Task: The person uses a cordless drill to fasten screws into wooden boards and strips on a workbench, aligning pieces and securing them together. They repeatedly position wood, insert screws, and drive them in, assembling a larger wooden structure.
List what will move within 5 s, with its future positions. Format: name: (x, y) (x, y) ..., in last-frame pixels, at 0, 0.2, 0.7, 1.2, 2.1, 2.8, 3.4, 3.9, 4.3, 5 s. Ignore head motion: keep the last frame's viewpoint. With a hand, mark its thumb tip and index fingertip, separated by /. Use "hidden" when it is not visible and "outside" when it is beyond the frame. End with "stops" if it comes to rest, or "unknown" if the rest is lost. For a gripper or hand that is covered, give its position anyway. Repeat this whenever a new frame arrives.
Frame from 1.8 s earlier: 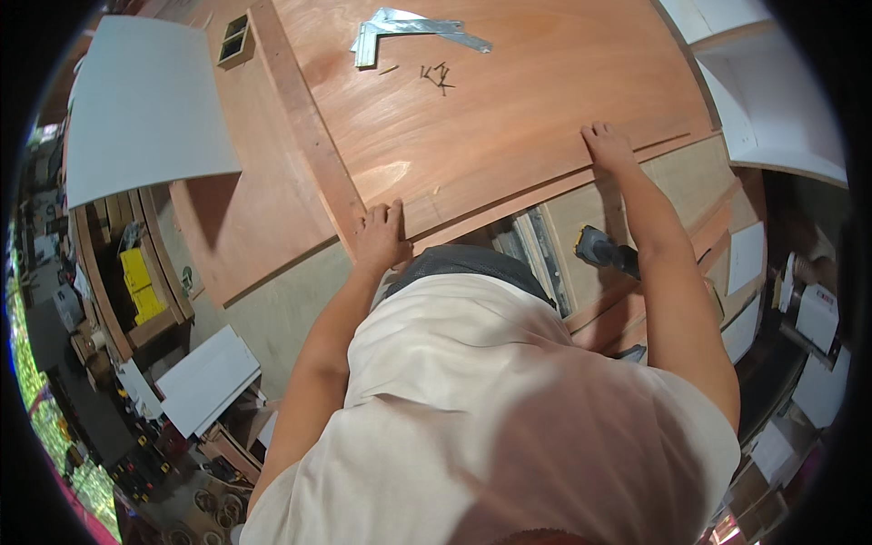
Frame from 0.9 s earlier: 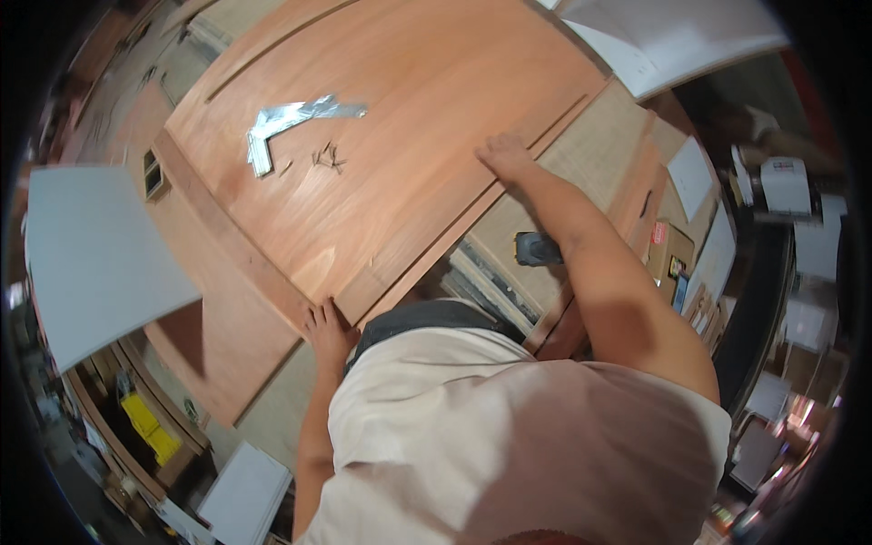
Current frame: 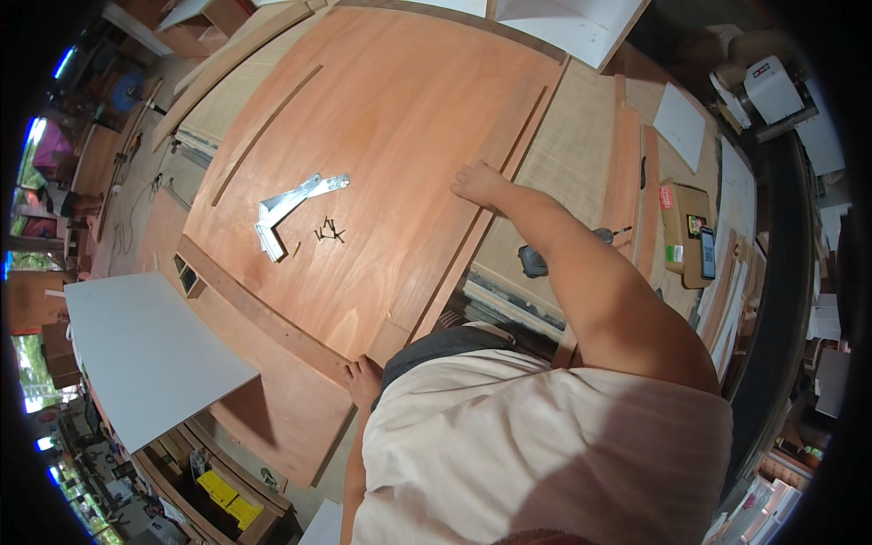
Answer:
flat plywood strip: (467, 207) (466, 207) (466, 209) (452, 229) (439, 242) (455, 227) (457, 224) (453, 215) (455, 213) (459, 208)
left hand: (381, 368)/(361, 357) (379, 368)/(361, 357) (380, 370)/(361, 357) (394, 368)/(359, 347) (397, 387)/(381, 361) (392, 400)/(365, 396) (422, 432)/(420, 434) (399, 358)/(371, 346) (396, 359)/(369, 354) (396, 360)/(368, 353)
right hand: (481, 196)/(461, 189) (483, 195)/(461, 187) (473, 194)/(462, 189) (410, 312)/(397, 281) (442, 368)/(437, 338) (426, 312)/(401, 292) (453, 282)/(413, 259) (453, 267)/(423, 244) (451, 274)/(423, 252) (449, 272)/(423, 252)

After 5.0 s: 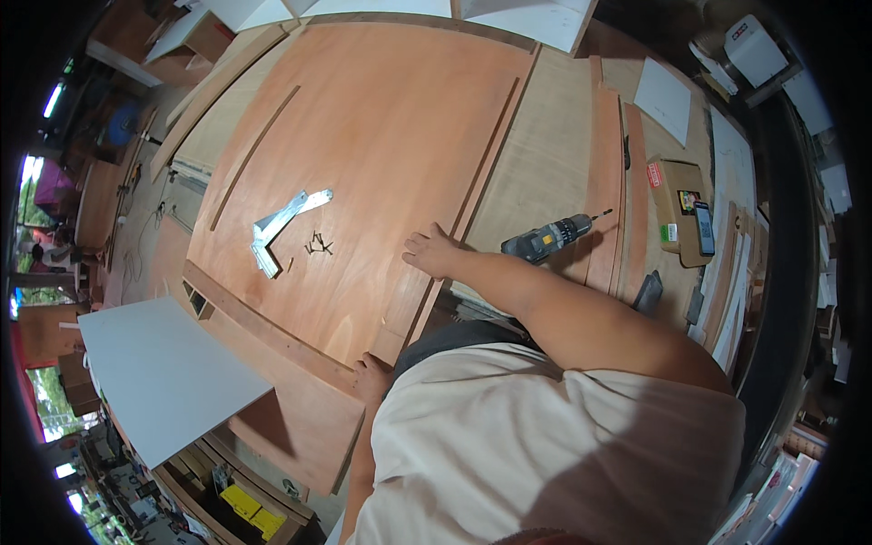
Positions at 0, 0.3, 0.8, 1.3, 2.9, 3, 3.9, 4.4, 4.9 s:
flat plywood strip: (441, 211) (446, 210) (435, 240) stops
left hand: (394, 365)/(367, 360) (395, 370)/(363, 355) (373, 434)/(354, 426) (384, 497)/(370, 495) (320, 444)/(317, 446) (319, 443)/(317, 445) (321, 446)/(319, 448) (318, 445)/(316, 447) (318, 439)/(314, 441)
right hand: (436, 275)/(410, 258) (426, 268)/(405, 255) (481, 379)/(483, 379) (475, 413)/(486, 404) (426, 324)/(395, 304) (425, 325)/(395, 305) (428, 325)/(398, 305) (424, 327)/(394, 307) (421, 323)/(392, 303)

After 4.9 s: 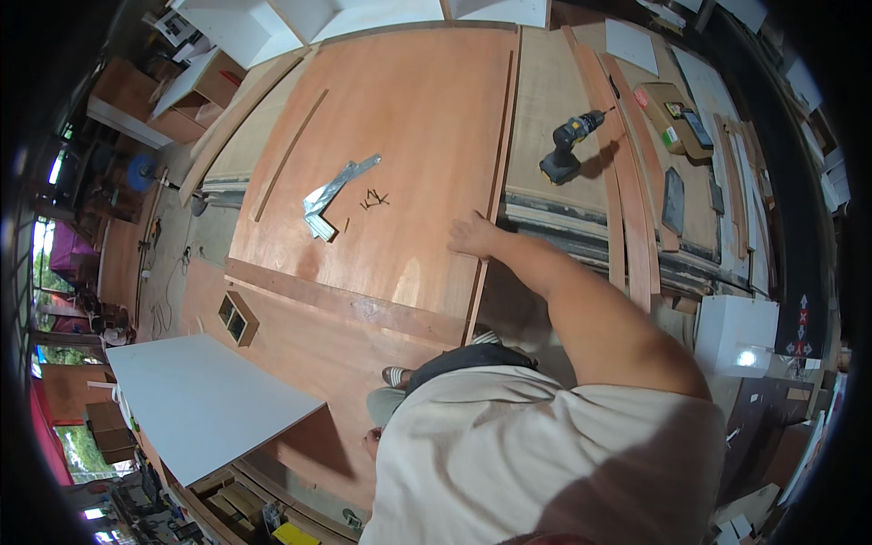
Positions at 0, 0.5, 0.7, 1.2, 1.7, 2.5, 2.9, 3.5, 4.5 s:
flat plywood strip: (481, 188) (489, 186) (481, 185) (509, 171) (485, 187) (484, 198) (496, 192) (481, 196) (482, 184)
left hand: (384, 429)/(379, 432) (386, 414)/(381, 419) stops
right hand: (484, 260)/(453, 246) (463, 270)/(477, 230) (447, 261)/(477, 223) (495, 237)/(484, 223) (463, 252)/(486, 214) (462, 242)/(476, 208) (481, 231)/(476, 217) (469, 268)/(469, 233) (487, 272)/(454, 244)

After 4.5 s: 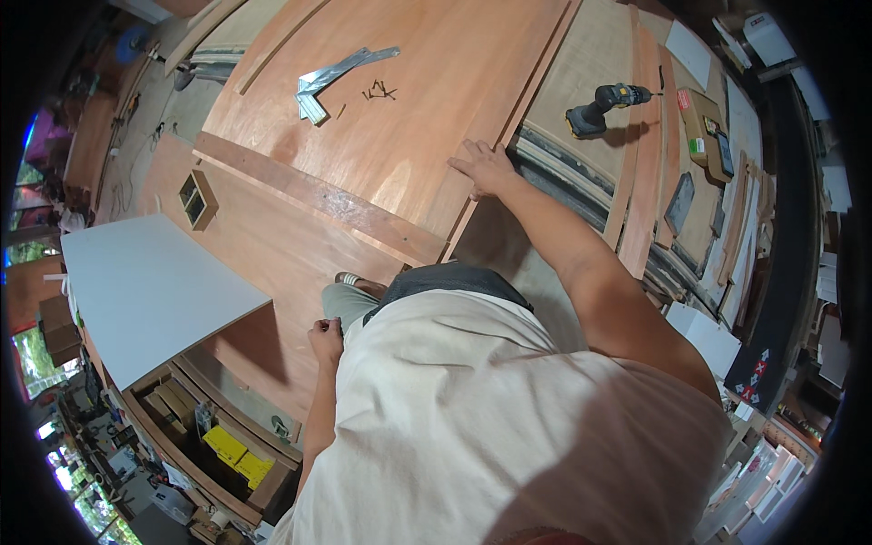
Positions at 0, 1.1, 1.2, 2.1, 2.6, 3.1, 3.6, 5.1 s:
left hand: (335, 318)/(334, 326) (386, 313)/(376, 310) (399, 308)/(390, 305) (446, 245)/(414, 219) stops
right hand: (478, 198)/(451, 160) (511, 271)/(510, 246) (535, 295)/(534, 274) (516, 86)/(501, 74) (528, 77)/(501, 68) (534, 81)/(504, 68) (534, 84)/(507, 71) (511, 79)/(501, 72)

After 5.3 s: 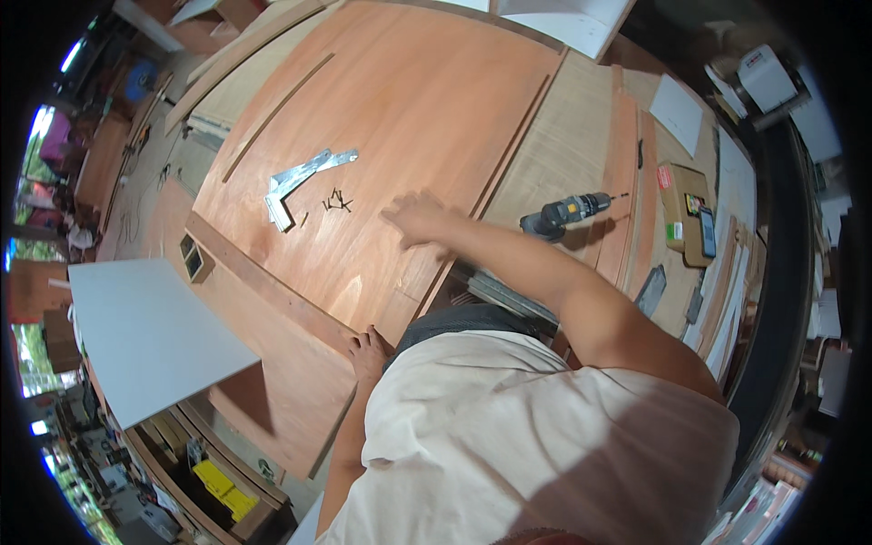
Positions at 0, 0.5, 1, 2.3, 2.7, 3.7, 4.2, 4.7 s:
flat plywood strip: (466, 198) (454, 220) stops
shorter white-faced strip with red marks: (647, 198) (647, 198) (647, 198) (669, 254) (650, 237) (649, 223) stops
left hand: (387, 347)/(367, 326) (395, 348)/(384, 316) (398, 345)/(389, 313) (424, 415)/(412, 411) (430, 417)/(420, 415) (395, 410)/(393, 416) (373, 437)/(370, 438) (395, 419)/(388, 418)
right hand: (407, 250)/(387, 213) (513, 347)/(528, 322) (531, 432)/(545, 421) (641, 330)/(626, 322) (619, 329)/(645, 314) (523, 331)/(522, 329) (472, 328)/(473, 323) (392, 225)/(397, 224)

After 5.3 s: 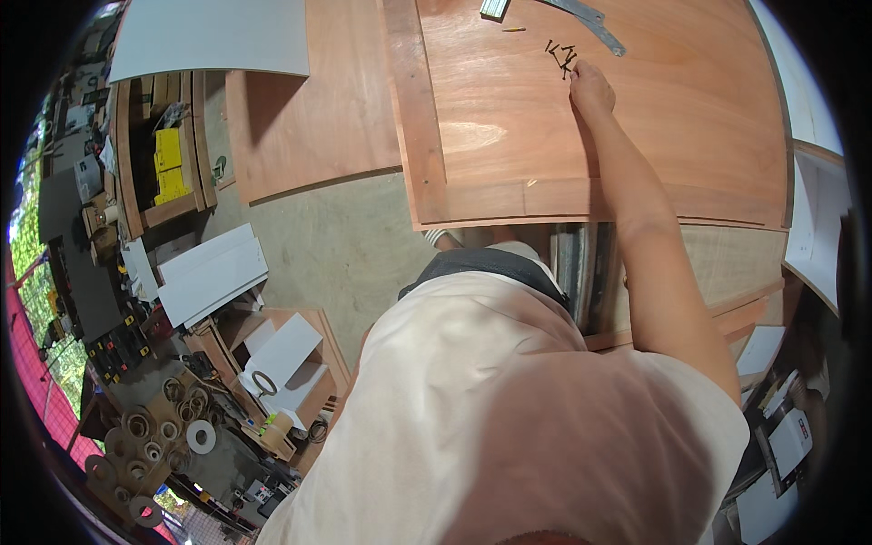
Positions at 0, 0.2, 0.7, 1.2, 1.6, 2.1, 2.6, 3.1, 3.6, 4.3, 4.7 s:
long white-faced wooden strip: (729, 324) (729, 324) (729, 324) (729, 324) (729, 324) (729, 324) (637, 389) (684, 412) (694, 412) (606, 263) (596, 249)
small black screw: (568, 71) (572, 73) (568, 68) (461, 180) (459, 277) (440, 288) (391, 287) hidden hidden hidden hidden
left hand: (389, 324)/(384, 321) (379, 298)/(375, 296) (357, 286)/(354, 281) (364, 238)/(369, 236) (455, 274)/(462, 270) (445, 289)/(444, 289) (385, 282)/(391, 283) (510, 343)/(514, 304) (432, 277)/(452, 250) (410, 247)/(412, 237) (406, 233)/(407, 231)
right hand: (574, 72)/(578, 72) (580, 71)/(583, 71) (571, 77)/(574, 72) (459, 183)/(464, 182) (456, 289)/(462, 292) (581, 333)/(605, 345) (609, 343)/(627, 348) (654, 362)/(676, 357) (633, 360)/(682, 419) (684, 240)/(685, 238) (674, 237)/(673, 231)

